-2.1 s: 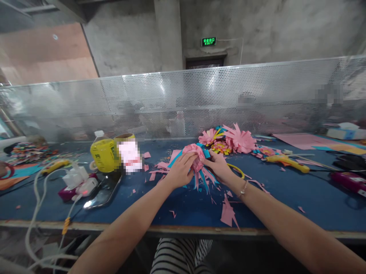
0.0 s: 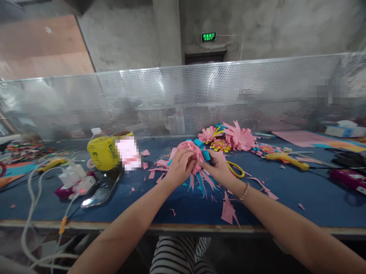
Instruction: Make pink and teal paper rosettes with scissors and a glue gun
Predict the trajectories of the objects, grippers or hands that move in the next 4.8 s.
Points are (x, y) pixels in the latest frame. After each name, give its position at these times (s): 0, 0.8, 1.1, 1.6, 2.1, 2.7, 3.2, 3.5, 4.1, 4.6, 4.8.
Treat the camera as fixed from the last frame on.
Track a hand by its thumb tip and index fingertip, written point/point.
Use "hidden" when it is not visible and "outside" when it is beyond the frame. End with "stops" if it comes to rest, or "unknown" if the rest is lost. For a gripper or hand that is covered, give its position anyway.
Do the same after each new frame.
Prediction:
right hand: (199, 162)/(204, 161) (201, 159)/(206, 159) (200, 160)/(204, 160) (200, 160)/(206, 161) (201, 159)/(204, 160) (203, 157)/(202, 153) (205, 156)/(202, 152) (204, 156)/(203, 154) (203, 158)/(203, 158) stops

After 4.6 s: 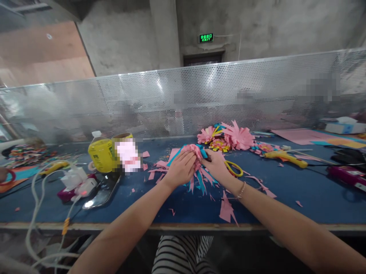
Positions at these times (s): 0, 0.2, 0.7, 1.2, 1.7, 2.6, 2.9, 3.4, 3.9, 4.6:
left hand: (194, 167)/(198, 157) (194, 166)/(198, 156) (193, 167)/(199, 155) (194, 168)/(198, 156) (194, 169)/(199, 157) (195, 166)/(198, 157) (183, 152)/(178, 146) (187, 157)/(184, 154) (186, 159)/(183, 151) (190, 160)/(185, 146)

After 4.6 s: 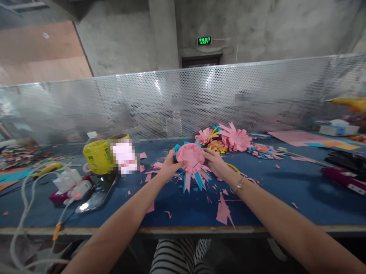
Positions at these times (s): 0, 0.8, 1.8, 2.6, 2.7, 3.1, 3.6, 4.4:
left hand: (187, 162)/(182, 148) (189, 164)/(187, 153) (182, 156)/(186, 152) (180, 154)/(186, 153) (180, 154)/(186, 153) (181, 155)/(188, 153) (180, 155)/(187, 155) (180, 155)/(186, 158)

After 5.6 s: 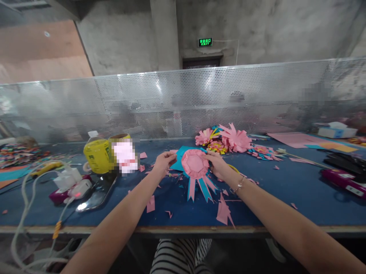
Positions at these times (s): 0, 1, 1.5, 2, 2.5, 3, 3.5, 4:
left hand: (179, 155)/(175, 154) (178, 155)/(175, 154) (179, 156)/(175, 154) (179, 156)/(174, 155) (176, 153)/(173, 154) (174, 154)/(170, 154) (167, 148)/(165, 157) (173, 154)/(171, 153)

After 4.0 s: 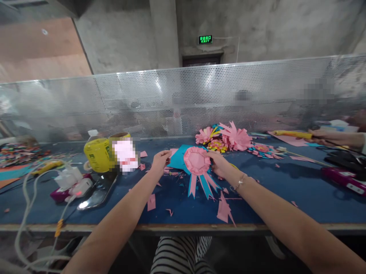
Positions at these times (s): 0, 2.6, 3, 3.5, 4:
pink and teal paper rosette: (197, 161) (191, 174) stops
left hand: (173, 153)/(171, 152) (175, 158)/(175, 155) (178, 165)/(180, 162) (177, 166)/(173, 162) unknown
right hand: (203, 155)/(205, 154) (198, 168)/(196, 164) (200, 167)/(197, 165) (222, 158)/(219, 156) (217, 160)/(215, 162)

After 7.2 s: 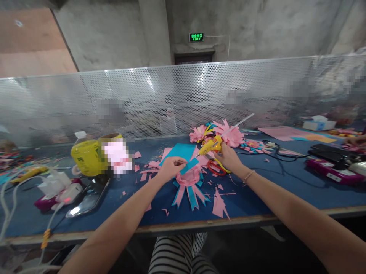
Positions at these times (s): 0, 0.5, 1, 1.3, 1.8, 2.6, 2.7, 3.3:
yellow glue gun: (212, 145) (212, 145) (212, 145) (212, 145) (212, 145) (209, 156) (219, 157) (219, 157)
teal paper strip: (189, 166) (189, 165) (189, 166) (188, 164) (189, 166) (184, 161) (185, 162) (185, 159)
left hand: (186, 166)/(187, 164) (185, 165)/(186, 163) (185, 165)/(186, 162) (184, 164)/(185, 161) (186, 165)/(186, 163) (183, 160)/(181, 156) stops
right hand: (213, 152)/(217, 147) (214, 152)/(217, 147) (215, 152)/(217, 148) (215, 152)/(217, 147) (215, 152)/(217, 148) (208, 158)/(206, 151) (201, 159)/(195, 154) (190, 159)/(187, 160)

